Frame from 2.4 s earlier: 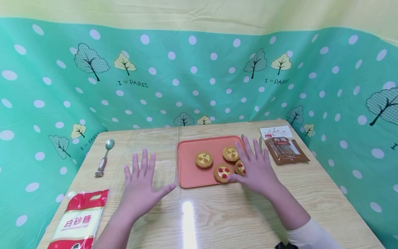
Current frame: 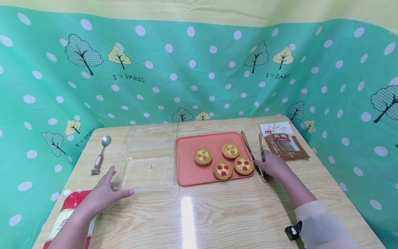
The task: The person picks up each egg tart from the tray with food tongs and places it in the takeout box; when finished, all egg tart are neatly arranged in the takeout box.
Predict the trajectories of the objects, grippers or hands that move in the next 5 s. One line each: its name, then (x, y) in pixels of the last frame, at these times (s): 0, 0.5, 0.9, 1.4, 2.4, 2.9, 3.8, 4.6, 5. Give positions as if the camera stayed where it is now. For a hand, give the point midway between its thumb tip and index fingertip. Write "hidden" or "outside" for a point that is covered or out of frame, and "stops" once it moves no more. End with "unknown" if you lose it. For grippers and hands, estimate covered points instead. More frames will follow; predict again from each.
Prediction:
metal food tongs: (255, 156) (259, 150) (262, 145) (265, 139) (269, 162) (265, 169) (267, 167) (255, 155) (238, 151)
egg tart with red topping: (243, 165) (243, 165) (243, 165) (243, 165) (243, 165) (243, 165) (245, 163) (232, 149) (216, 146)
right hand: (258, 160) (265, 151) (267, 147) (274, 145) (276, 167) (273, 175) (275, 173) (263, 161) (245, 157)

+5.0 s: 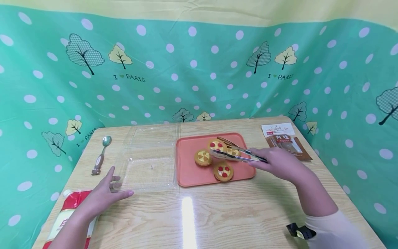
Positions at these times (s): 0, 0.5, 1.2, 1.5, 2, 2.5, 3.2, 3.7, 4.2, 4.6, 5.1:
metal food tongs: (239, 152) (216, 152) (186, 154) (175, 156) (159, 161) (151, 164) (147, 163) (149, 163) (165, 156) (180, 154) (204, 157)
egg tart with red topping: (217, 147) (194, 150) (166, 153) (156, 157) (142, 163) (136, 166) (132, 164) stops
right hand: (247, 158) (224, 157) (194, 162) (181, 160) (167, 165) (159, 169) (154, 168) (156, 166) (171, 158) (188, 158) (211, 163)

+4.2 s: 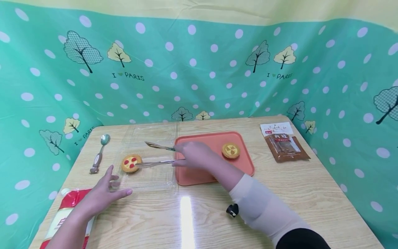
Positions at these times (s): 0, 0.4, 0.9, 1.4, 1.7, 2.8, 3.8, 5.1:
metal food tongs: (164, 155) (179, 153) (203, 156) (226, 156) (238, 153) (247, 158) (246, 156) (223, 148)
egg tart with yellow topping: (231, 151) (231, 151) (231, 151) (231, 151) (231, 151) (231, 151) (230, 150) (202, 141)
right hand: (169, 157) (187, 157) (210, 162) (235, 162) (247, 160) (254, 165) (254, 164) (230, 155)

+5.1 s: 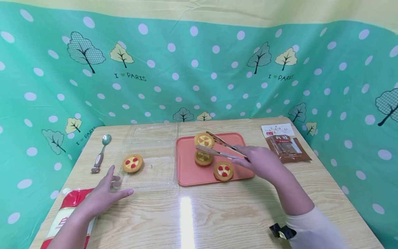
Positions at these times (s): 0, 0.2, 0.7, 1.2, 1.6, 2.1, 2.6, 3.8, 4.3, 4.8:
metal food tongs: (224, 149) (214, 148) (188, 158) (173, 168) (165, 172) (159, 176) (156, 175) (161, 172) (178, 156) (201, 145)
egg tart with yellow topping: (204, 142) (195, 143) (169, 153) (153, 167) (148, 173) (143, 176) stops
right hand: (231, 156) (224, 156) (198, 164) (183, 172) (175, 174) (168, 178) (165, 178) (172, 175) (186, 159) (208, 150)

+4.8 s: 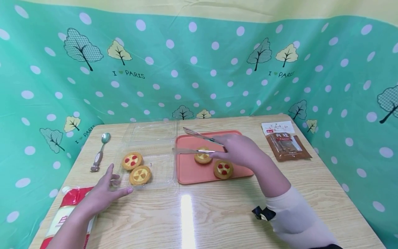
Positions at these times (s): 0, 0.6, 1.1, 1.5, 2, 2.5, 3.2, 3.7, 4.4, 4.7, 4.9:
metal food tongs: (200, 144) (221, 152) (231, 164) (237, 170) (241, 173) (240, 171) (235, 159) (216, 153) (185, 153) (177, 156) (173, 156)
egg tart with red topping: (223, 169) (223, 169) (223, 169) (223, 169) (223, 168) (224, 166) (218, 154) (199, 148) (168, 151) (161, 154) (157, 156)
right hand: (208, 149) (229, 159) (238, 170) (244, 176) (247, 179) (249, 176) (245, 167) (225, 159) (193, 157) (184, 159) (179, 159)

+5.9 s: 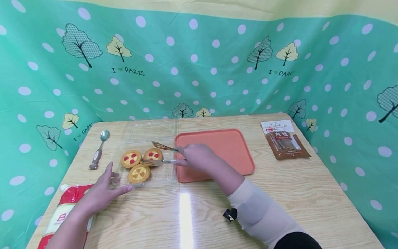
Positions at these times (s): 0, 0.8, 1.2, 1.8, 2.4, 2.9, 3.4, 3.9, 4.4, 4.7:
metal food tongs: (166, 155) (186, 142) (202, 143) (217, 153) (219, 159) (220, 160) (220, 159) (218, 157) (205, 154) (193, 157)
egg tart with yellow topping: (203, 154) (203, 154) (203, 154) (203, 154) (203, 154) (204, 154) (205, 153) (202, 151) (188, 149) (176, 153)
right hand: (173, 157) (195, 146) (211, 148) (223, 158) (226, 163) (227, 165) (227, 164) (225, 162) (214, 160) (204, 163)

